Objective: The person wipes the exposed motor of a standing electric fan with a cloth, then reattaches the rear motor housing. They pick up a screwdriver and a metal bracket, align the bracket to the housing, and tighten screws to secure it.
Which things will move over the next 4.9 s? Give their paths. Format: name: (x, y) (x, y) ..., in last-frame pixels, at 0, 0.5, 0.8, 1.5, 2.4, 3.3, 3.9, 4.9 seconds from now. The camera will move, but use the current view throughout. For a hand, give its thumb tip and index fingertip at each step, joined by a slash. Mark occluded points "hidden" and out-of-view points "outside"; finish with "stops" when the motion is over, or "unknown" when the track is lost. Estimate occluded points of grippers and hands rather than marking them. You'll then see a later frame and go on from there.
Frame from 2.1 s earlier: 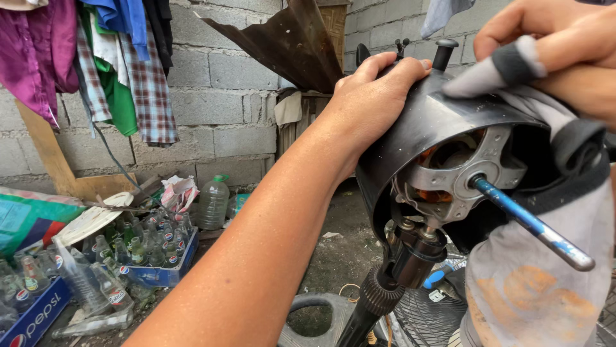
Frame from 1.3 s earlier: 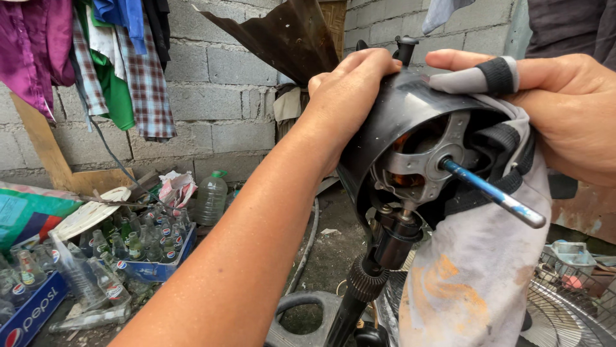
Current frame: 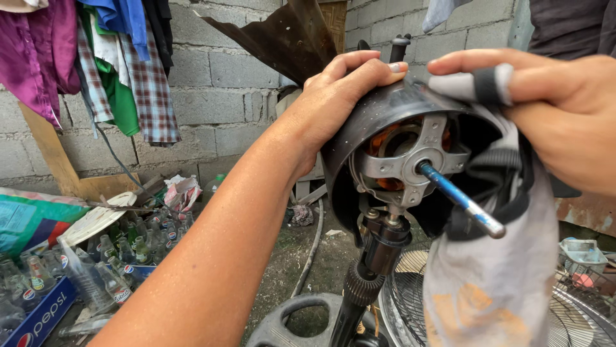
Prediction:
gray cloth with black trim: (496, 246) (480, 249) (481, 254) (491, 249) (493, 249) (466, 220) (462, 214) (495, 229)
left hand: (396, 72)/(379, 57) (380, 72)/(373, 58) (378, 70)/(375, 54) (379, 75)/(372, 57) (382, 72)/(374, 54) (362, 58)/(377, 61) (351, 56)/(378, 62) (328, 42)/(380, 63)
right hand: (492, 98)/(440, 88) (484, 109)/(446, 84) (487, 123)/(451, 106) (492, 110)/(461, 100) (517, 109)/(460, 108) (450, 28)/(401, 43) (396, 76)/(380, 61) (420, 68)/(377, 82)

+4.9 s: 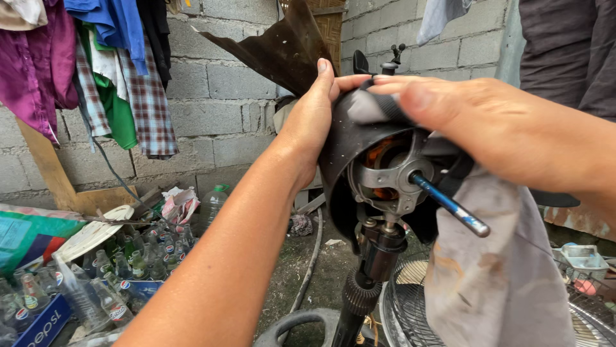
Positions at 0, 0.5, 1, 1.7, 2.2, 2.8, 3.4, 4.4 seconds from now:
black standing electric fan: (388, 220) (380, 212) (377, 217) (376, 217) (363, 210) (356, 194) (354, 188) (347, 193)
gray cloth with black trim: (486, 246) (451, 229) (448, 246) (404, 277) (405, 268) (382, 265) (377, 267) (373, 263)
left hand: (323, 63)/(374, 82) (372, 90)/(356, 84) (363, 92)/(353, 83) (360, 92)/(352, 78) (351, 96)/(348, 88) (337, 99)/(337, 101) (322, 110)/(340, 123) (359, 223)/(338, 202)
right hand: (410, 92)/(371, 102) (449, 97)/(422, 114) (420, 111)/(397, 99) (409, 129)/(394, 135) (388, 87)/(371, 111) (390, 116)/(363, 130) (389, 131)/(363, 137) (365, 177)/(370, 169)

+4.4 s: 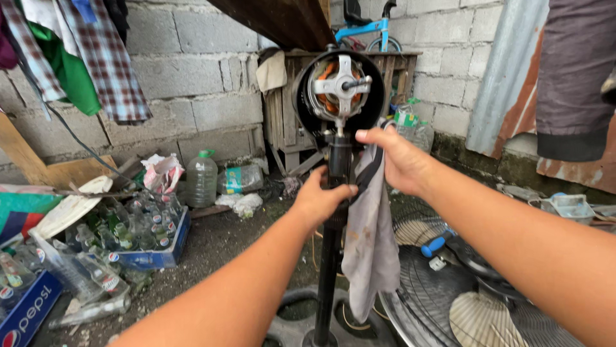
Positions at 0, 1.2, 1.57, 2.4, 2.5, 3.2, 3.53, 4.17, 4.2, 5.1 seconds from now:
gray cloth with black trim: (370, 231) (375, 220) (384, 224) (365, 279) (365, 280) (365, 280) (354, 278) (352, 264) (352, 262) (357, 272)
left hand: (354, 188)/(330, 165) (343, 151)/(289, 125) (350, 169)/(311, 147) (349, 172)/(333, 172) (350, 172)/(332, 170) (350, 173)/(336, 179) (350, 176)/(342, 169) (343, 229)/(333, 207) (344, 229)/(332, 207) (348, 228)/(323, 203)
right hand: (360, 135)/(366, 125) (376, 129)/(379, 119) (372, 142)/(374, 134) (337, 212)/(342, 200) (338, 212)/(343, 199) (326, 213)/(336, 206) (331, 217)/(337, 210) (331, 203)/(343, 190) (331, 205)/(343, 191) (333, 209)/(341, 193)

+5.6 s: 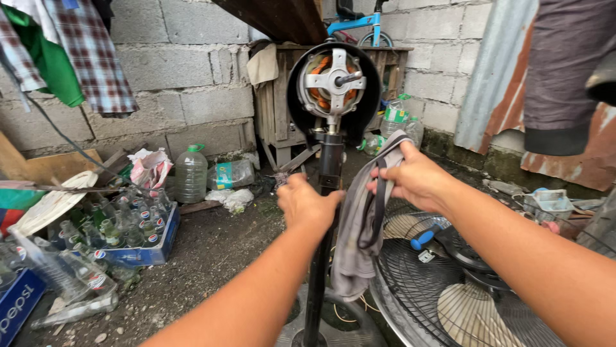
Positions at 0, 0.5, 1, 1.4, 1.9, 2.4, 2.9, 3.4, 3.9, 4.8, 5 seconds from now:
black standing electric fan: (332, 157) (331, 158) (331, 158) (331, 158) (334, 156) (331, 158) (332, 159) (312, 148) (295, 150) (323, 151) (323, 152)
gray cloth with black trim: (362, 222) (397, 246) (426, 246) (438, 227) (436, 284) stops
left hand: (343, 196)/(305, 178) (391, 197)/(389, 198) (412, 192)/(402, 192) (441, 202)/(439, 194) (349, 231)/(306, 221) (349, 240)/(312, 222) (342, 239)/(318, 230) (325, 233)/(307, 220) (307, 244)/(298, 215) (318, 231)/(311, 215) (319, 228)/(311, 208)
right hand: (383, 171)/(383, 155) (420, 152)/(409, 161) (472, 177)/(468, 189) (461, 194)/(455, 191) (391, 206)/(398, 190) (337, 206)/(336, 188) (332, 197)/(317, 170) (312, 185)/(306, 164) (297, 181)/(298, 162) (309, 164)/(321, 156) (314, 165)/(326, 161)

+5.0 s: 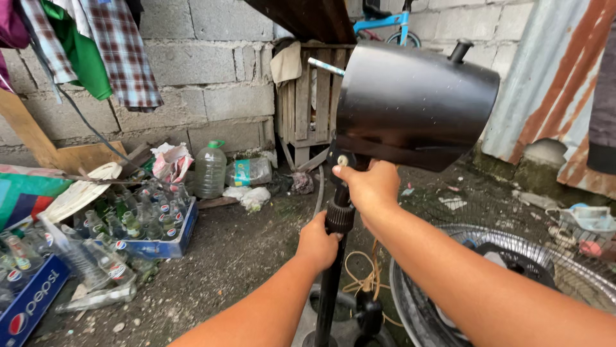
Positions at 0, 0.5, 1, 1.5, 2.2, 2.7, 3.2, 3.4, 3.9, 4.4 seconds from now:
black standing electric fan: (348, 157) (343, 159) (340, 160) (339, 161) (349, 164) (356, 169) (354, 168) (364, 165) stops
left hand: (337, 236)/(330, 213) (354, 232)/(330, 219) (358, 231)/(322, 212) (345, 235)/(321, 223) (345, 241)/(335, 222) (350, 237)/(342, 215) (377, 207)/(321, 129) (382, 148)/(329, 99) (372, 150)/(333, 115) (379, 179)/(344, 140)
right hand: (338, 170)/(351, 167) (342, 173)/(350, 175) (385, 222)/(381, 208) (338, 219)/(326, 190) (332, 213)/(343, 204) (332, 209)/(348, 200) (416, 196)/(402, 156) (419, 165)/(414, 132) (410, 164)/(406, 138) (409, 188)/(410, 153)

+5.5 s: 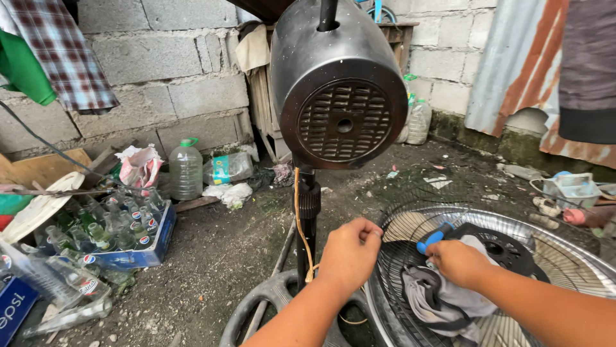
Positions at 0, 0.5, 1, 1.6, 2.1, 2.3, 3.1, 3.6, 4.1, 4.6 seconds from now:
gray cloth with black trim: (446, 292) (446, 292) (446, 292) (446, 292) (446, 292) (446, 292) (446, 292) (471, 288) (470, 280) (460, 299)
small metal bracket: hidden hidden hidden hidden (432, 257) (432, 255) (418, 252) (420, 244) (422, 236) hidden
left hand: (376, 234)/(375, 232) (404, 242)/(403, 243) (419, 244)/(417, 242) (435, 277)/(434, 271) (436, 276)/(431, 268) (433, 273)/(432, 268) (412, 257)/(412, 251) (404, 237)/(409, 247) (410, 228)/(416, 230) (431, 234)/(437, 225)
right hand: (434, 259)/(426, 253) (437, 261)/(420, 248) (442, 262)/(440, 250) (452, 256)/(452, 253) (438, 254)/(442, 248) (436, 252)/(442, 249) (468, 233)/(461, 233) (443, 262)/(457, 261) (473, 248)/(470, 247) (440, 234)/(432, 236)

